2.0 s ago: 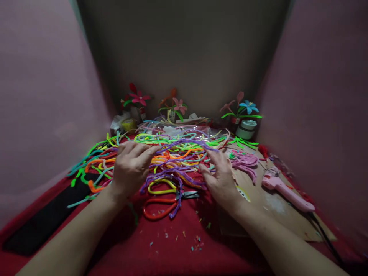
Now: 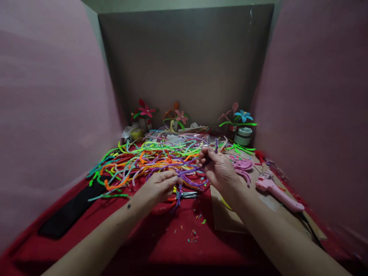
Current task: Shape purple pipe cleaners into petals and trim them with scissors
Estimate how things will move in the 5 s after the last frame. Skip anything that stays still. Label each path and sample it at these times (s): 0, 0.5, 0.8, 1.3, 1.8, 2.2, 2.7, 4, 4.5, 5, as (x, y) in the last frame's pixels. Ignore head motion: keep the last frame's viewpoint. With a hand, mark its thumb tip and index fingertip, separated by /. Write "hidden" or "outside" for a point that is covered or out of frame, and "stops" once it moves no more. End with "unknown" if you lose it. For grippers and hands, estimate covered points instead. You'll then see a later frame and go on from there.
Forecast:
purple pipe cleaner: (198, 168) (205, 214) (202, 211) (219, 209) (219, 208) (208, 200) (205, 207) (202, 209) (196, 209) (194, 209)
left hand: (181, 179)/(182, 187) (193, 157)/(196, 154) (190, 158)/(189, 163) (189, 163)/(188, 161) (182, 173)/(186, 178) (176, 163)/(176, 168) (184, 164)/(186, 166) (183, 167)/(179, 169) (182, 164)/(176, 170) (171, 157)/(167, 160)
right hand: (207, 148)/(206, 149) (193, 165)/(193, 173) (193, 163)/(195, 171) (195, 167)/(201, 179) (191, 170)/(197, 180) (186, 165)/(192, 175) (187, 168)/(191, 174) (181, 173)/(184, 180) (178, 175)/(182, 183) (177, 181)/(178, 189)

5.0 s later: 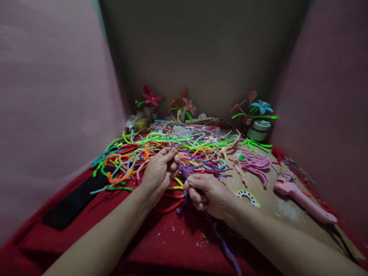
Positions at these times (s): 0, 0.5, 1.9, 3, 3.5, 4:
purple pipe cleaner: (206, 213) (195, 186) (185, 168) (177, 167) (168, 164) (174, 147)
left hand: (180, 151)/(175, 154) (181, 153)/(182, 153) (181, 154)/(185, 155) (173, 150)/(177, 150) (164, 146)/(167, 145) (151, 137)/(150, 139)
right hand: (187, 179)/(187, 187) (191, 177)/(189, 183) (192, 176)/(189, 181) (188, 186)/(183, 191) (183, 189)/(182, 197) (205, 162)/(202, 163)

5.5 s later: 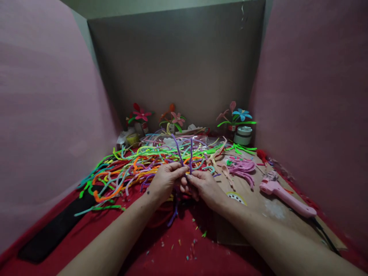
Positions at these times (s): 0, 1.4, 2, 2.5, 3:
purple pipe cleaner: (185, 170) (180, 165) (181, 165) (178, 164) (175, 172)
left hand: (189, 168)/(187, 175) (186, 167)/(183, 171) (186, 166)/(182, 172) (187, 166)/(179, 174) (173, 165)/(171, 162)
right hand: (186, 175)/(185, 186) (186, 183)/(191, 181) (185, 182)/(191, 180) (193, 166)/(195, 163) unknown

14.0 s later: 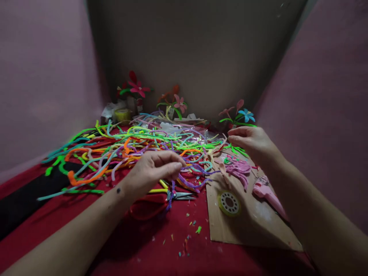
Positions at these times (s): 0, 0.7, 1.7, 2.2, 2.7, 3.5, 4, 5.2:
purple pipe cleaner: (174, 169) (171, 161) (180, 161) (181, 164) stops
left hand: (183, 166)/(185, 170) (171, 156)/(171, 159) (183, 165)/(180, 167) (185, 169)/(183, 168) (183, 166)/(180, 167) (186, 168)/(184, 170) (187, 168)/(181, 172) (181, 176)/(179, 180)
right hand: (228, 139)/(229, 136) (175, 174)/(180, 183) (182, 175)/(183, 182) (184, 174)/(184, 179) (183, 176)/(181, 178) (186, 175)/(187, 176) (186, 175)/(188, 178) (184, 180)/(184, 188)

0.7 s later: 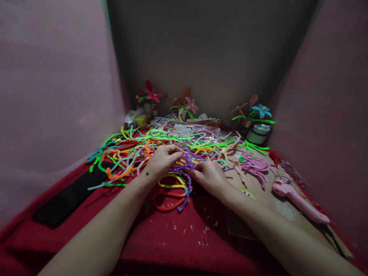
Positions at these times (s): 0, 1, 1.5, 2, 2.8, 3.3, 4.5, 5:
purple pipe cleaner: (186, 159) (194, 158) (196, 161) (195, 162) (198, 162) (198, 160) (197, 162) (191, 178)
left hand: (186, 154)/(186, 157) (198, 161)/(195, 164) (199, 165)/(198, 164) (198, 162)/(195, 163) (201, 164)/(198, 166) (201, 164)/(196, 168) (196, 172)/(194, 175) (199, 176)/(191, 181)
right hand: (190, 170)/(196, 179) (197, 170)/(199, 177) (199, 170)/(199, 174) (198, 171)/(196, 174) (201, 170)/(201, 172) (201, 171)/(202, 174) (199, 175)/(199, 183) (204, 180)/(200, 185)

